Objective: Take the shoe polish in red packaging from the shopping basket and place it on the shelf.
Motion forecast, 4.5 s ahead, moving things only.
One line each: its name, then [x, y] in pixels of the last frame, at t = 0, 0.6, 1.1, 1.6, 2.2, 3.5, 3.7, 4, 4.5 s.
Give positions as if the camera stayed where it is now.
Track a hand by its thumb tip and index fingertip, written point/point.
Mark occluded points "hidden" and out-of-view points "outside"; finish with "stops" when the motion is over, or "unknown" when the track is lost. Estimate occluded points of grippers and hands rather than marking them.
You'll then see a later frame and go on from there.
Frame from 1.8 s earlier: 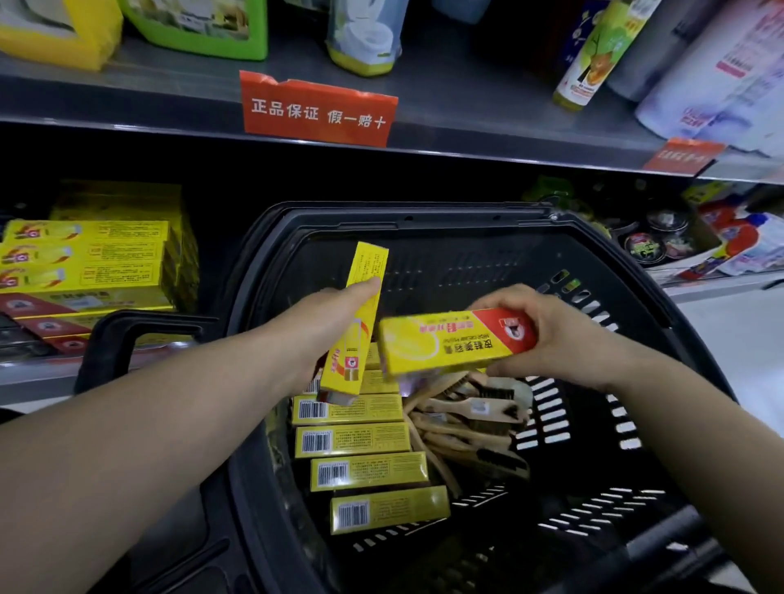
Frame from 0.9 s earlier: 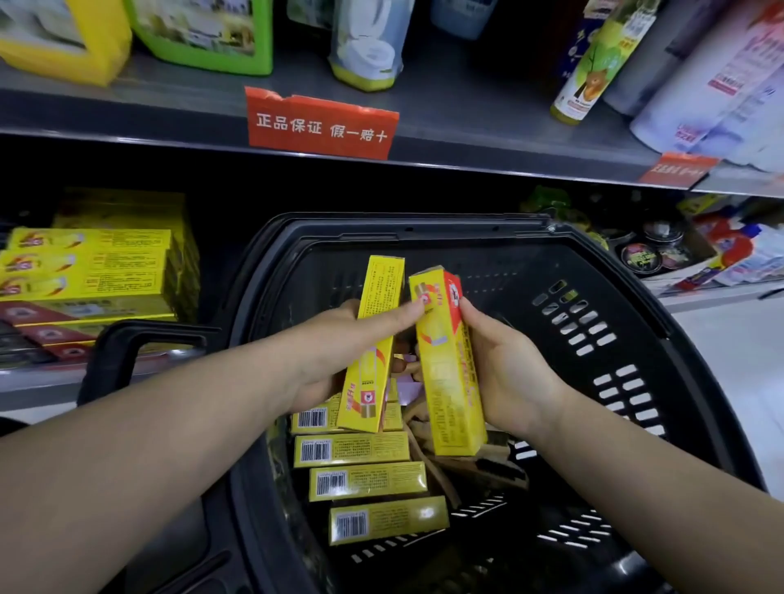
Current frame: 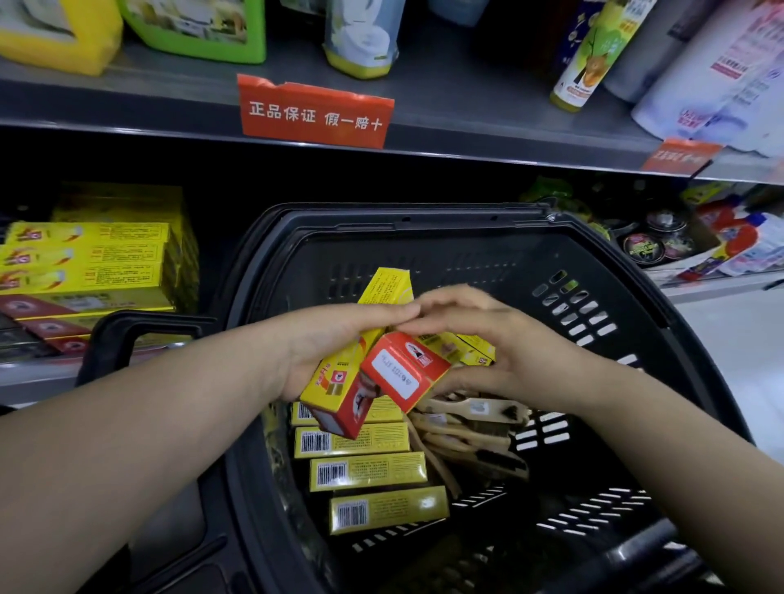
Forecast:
red and yellow shoe polish box: [355, 353] [362, 363] [352, 360] [349, 346] [356, 312] outside outside outside outside
red and yellow shoe polish box: [416, 364] [427, 378] [390, 364] [382, 351] [404, 308] [29, 287] [53, 288] [49, 288] [39, 271]
red and yellow shoe polish box: [459, 349] [459, 349] [459, 349] [436, 337] [451, 306] [86, 182] [106, 210] [111, 215] [90, 212]
left hand: [431, 320]/[422, 368] [422, 359]/[414, 384] [419, 365]/[394, 359] [399, 350]/[382, 338] [418, 308]/[390, 284] outside outside outside outside
right hand: [430, 385]/[396, 322] [455, 375]/[437, 335] [441, 330]/[452, 291] [446, 347]/[439, 313] [440, 254]/[447, 250] [120, 144]/[148, 166] [124, 176]/[146, 203] [120, 215]/[154, 217] [45, 222]/[43, 161]

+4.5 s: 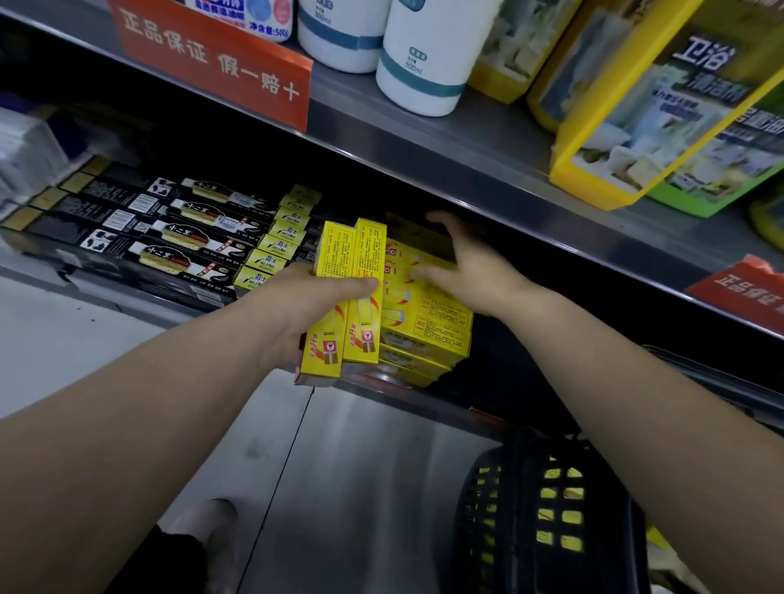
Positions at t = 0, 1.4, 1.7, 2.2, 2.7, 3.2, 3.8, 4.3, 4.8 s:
red and yellow shoe polish box: [328, 304] [366, 297] [420, 290] [444, 218] [422, 226] [430, 228] stops
red and yellow shoe polish box: [365, 291] [420, 239] [426, 243] stops
red and yellow shoe polish box: [674, 529] [674, 529] [674, 529] [674, 529] [674, 529] [674, 529] [645, 514] [654, 501] [709, 457]
left hand: [380, 281]/[357, 280] [405, 284]/[370, 272] [425, 308]/[391, 248] [414, 350]/[414, 298] [409, 350]/[410, 301] [549, 359]/[557, 340] outside [755, 581]/[752, 559] outside
right hand: [412, 268]/[425, 214] [404, 287]/[394, 207] [421, 317]/[422, 278] [471, 230]/[478, 198] [448, 241]/[446, 217] [553, 343]/[538, 327] [728, 583]/[711, 541] [669, 538]/[643, 485] outside

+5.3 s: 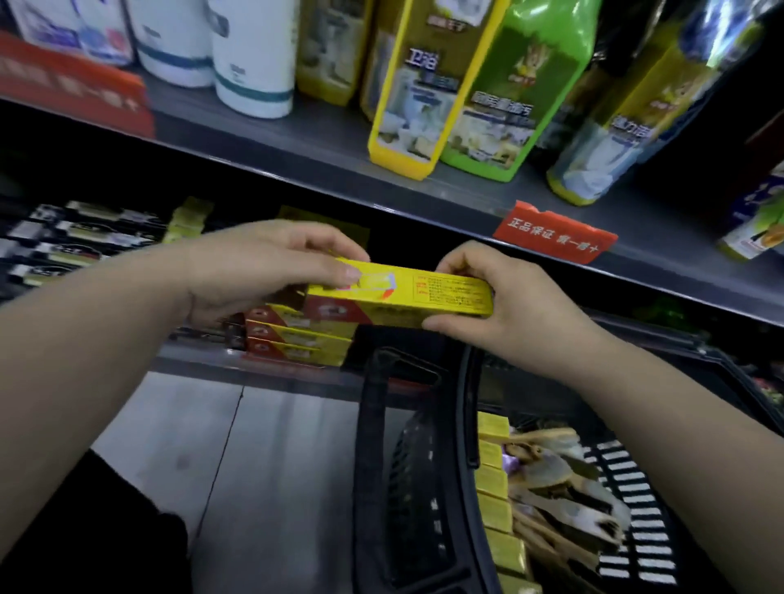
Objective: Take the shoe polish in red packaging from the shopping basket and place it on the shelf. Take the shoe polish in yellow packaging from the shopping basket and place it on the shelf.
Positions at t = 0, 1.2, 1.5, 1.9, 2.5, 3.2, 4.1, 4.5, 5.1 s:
red and yellow shoe polish box: [399, 295] [317, 208] [316, 206] [327, 210] stops
yellow shoe polish box: [505, 550] [505, 550] [505, 550] [505, 550] [505, 550] [505, 550] [617, 443] [551, 435] [563, 422]
yellow shoe polish box: [521, 585] [521, 585] [521, 585] [521, 585] [521, 585] [521, 585] [521, 585] [521, 585] [480, 571]
left hand: [371, 307]/[374, 278] [295, 315]/[304, 275] [296, 317]/[304, 278] [327, 288]/[330, 262] [544, 458]/[553, 443] [544, 487]/[541, 468] [604, 436]/[587, 439] [601, 430]/[523, 414] [564, 411]/[558, 413]
right hand: [418, 322]/[432, 281] [331, 220]/[333, 206] [333, 219]/[333, 201] [341, 244]/[342, 228] [523, 426]/[516, 424] [498, 585]/[489, 515] [661, 479]/[619, 477] [618, 556]/[583, 495] [517, 590]/[488, 546]

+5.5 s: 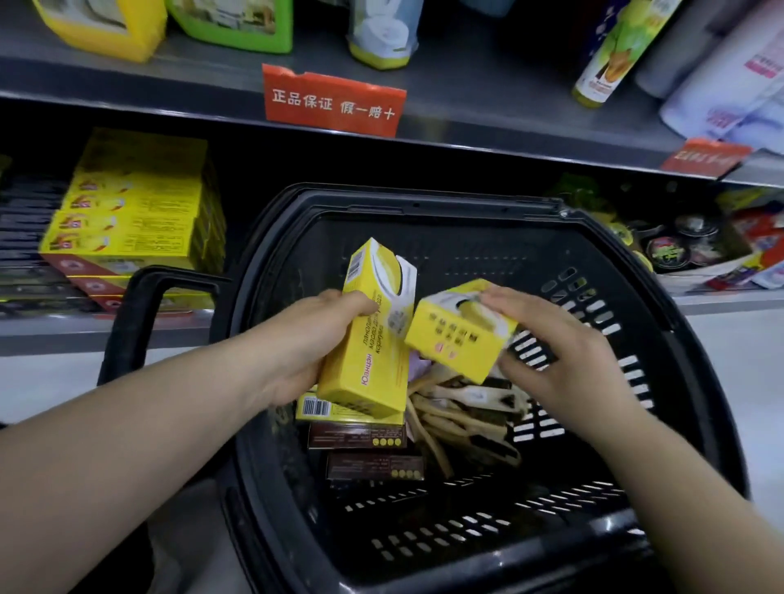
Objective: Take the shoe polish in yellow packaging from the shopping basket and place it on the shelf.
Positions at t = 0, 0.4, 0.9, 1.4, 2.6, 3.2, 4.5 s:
yellow shoe polish box: [371, 328] [357, 333] [320, 290] [215, 244] outside outside outside
yellow shoe polish box: [462, 328] [415, 348] [383, 293] [278, 261] [69, 241] [61, 260] outside
yellow shoe polish box: [349, 410] [349, 410] [349, 410] [345, 408] [253, 255] [272, 209] [252, 284]
left hand: [378, 305]/[384, 311] [412, 313]/[412, 324] [403, 278]/[363, 265] [299, 239]/[284, 224] [128, 204]/[115, 227] [156, 225]/[139, 244] [80, 204]/[33, 198]
right hand: [491, 353]/[471, 296] [462, 346]/[426, 308] [422, 311]/[393, 333] [374, 412]/[368, 378] [238, 222]/[240, 226] [261, 190]/[253, 198] [270, 298]/[251, 257]

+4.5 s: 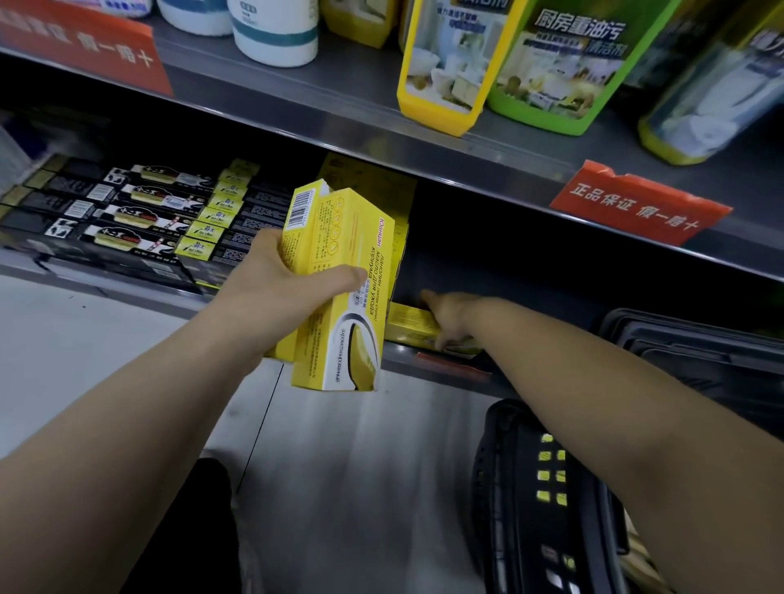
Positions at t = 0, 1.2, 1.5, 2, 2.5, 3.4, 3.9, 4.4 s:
yellow shoe polish box: [298, 251] [330, 273] [341, 273] [363, 285] [453, 318] [433, 284] stops
yellow shoe polish box: [347, 290] [433, 296] [437, 302] stops
yellow shoe polish box: [419, 328] [473, 349] stops
left hand: [361, 259]/[309, 235] [306, 236]/[309, 243] [319, 236]/[324, 243] [359, 252]/[357, 247] [363, 234]/[355, 225] [389, 293]/[392, 284] [399, 302]/[403, 294] [472, 319]/[477, 307]
right hand: [438, 350]/[423, 299] [467, 305]/[439, 275] [427, 334]/[442, 281] [437, 288]/[436, 232] [455, 310]/[451, 287] [453, 341]/[465, 267] [475, 350]/[460, 271] [462, 331]/[479, 302]

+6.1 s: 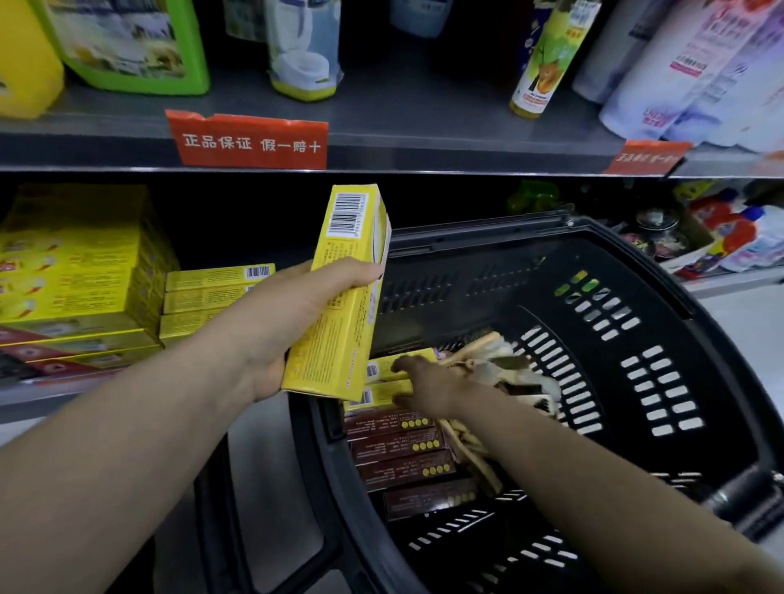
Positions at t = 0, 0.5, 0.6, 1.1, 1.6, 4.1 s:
yellow shoe polish box: [339, 294] [338, 304] [341, 308] [358, 333] [346, 369] [259, 335]
yellow shoe polish box: [380, 396] [425, 361] [435, 342] [453, 315] [424, 331] [314, 327]
yellow shoe polish box: [392, 365] [392, 365] [392, 365] hidden hidden [403, 352]
left hand: [375, 279]/[363, 320] [324, 298]/[316, 325] [359, 285]/[369, 309] [367, 283]/[371, 295] [408, 292]/[429, 325] [300, 293]/[315, 304]
right hand: [400, 398]/[396, 373] [421, 374]/[436, 359] [447, 342]/[448, 346] [478, 309]/[452, 323] [450, 350]/[448, 309] [435, 376]/[416, 336]

